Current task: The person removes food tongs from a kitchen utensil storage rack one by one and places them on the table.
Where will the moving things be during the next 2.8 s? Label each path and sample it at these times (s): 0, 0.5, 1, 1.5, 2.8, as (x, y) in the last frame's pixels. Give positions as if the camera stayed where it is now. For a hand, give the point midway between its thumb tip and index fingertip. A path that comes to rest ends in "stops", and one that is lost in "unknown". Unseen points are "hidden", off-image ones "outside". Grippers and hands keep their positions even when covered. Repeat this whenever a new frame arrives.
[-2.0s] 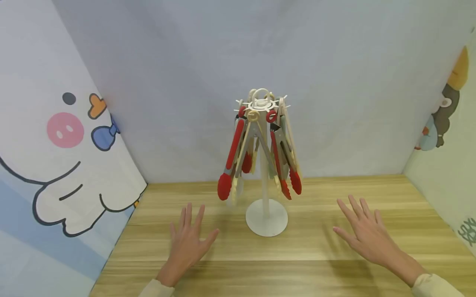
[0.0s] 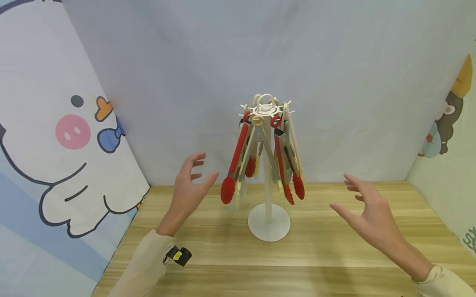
left hand: (211, 162) (218, 148) (228, 134) (236, 123) (259, 112)
right hand: (329, 188) (324, 181) (316, 175) (308, 172) (281, 163)

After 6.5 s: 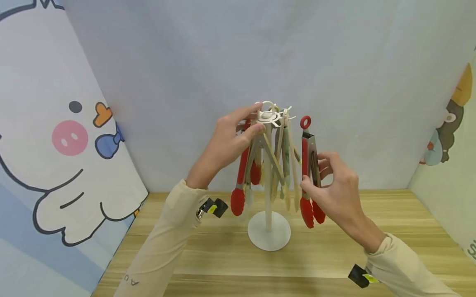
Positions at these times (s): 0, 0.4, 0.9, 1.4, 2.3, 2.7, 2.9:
red silicone-tipped steel tongs: (310, 173) (313, 176) (315, 183) (317, 191) (320, 204) (320, 208) (320, 210)
right hand: (303, 167) (306, 169) (308, 173) (309, 179) (313, 188) (313, 191) (313, 192)

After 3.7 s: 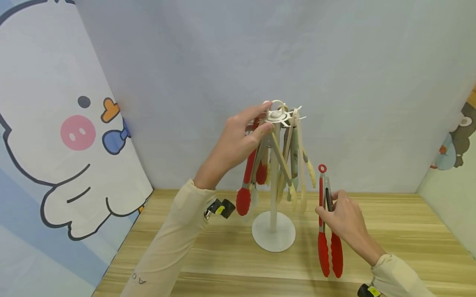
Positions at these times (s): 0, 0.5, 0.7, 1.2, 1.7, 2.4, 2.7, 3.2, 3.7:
red silicone-tipped steel tongs: (326, 220) (322, 227) (320, 229) (314, 233) (312, 239) (309, 243) stops
right hand: (318, 201) (314, 205) (310, 207) (303, 212) (301, 218) (298, 222) (296, 223) (297, 225) (298, 227)

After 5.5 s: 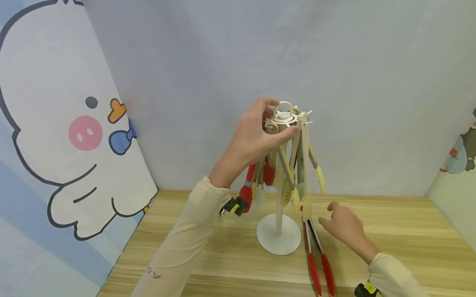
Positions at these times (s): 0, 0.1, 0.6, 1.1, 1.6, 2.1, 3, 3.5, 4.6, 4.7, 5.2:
right hand: (317, 211) (319, 208) (323, 197) (326, 186) (325, 177) (320, 169) (311, 159) (300, 152) (293, 141) stops

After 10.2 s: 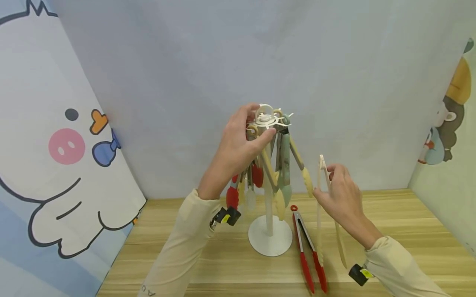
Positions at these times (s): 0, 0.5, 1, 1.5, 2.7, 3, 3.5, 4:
cream plastic tongs: (327, 210) (328, 204) (331, 211) (330, 217) (330, 220) (329, 222) (329, 224) (330, 239)
right hand: (314, 178) (314, 173) (317, 180) (314, 184) (313, 186) (311, 188) (310, 189) (309, 197)

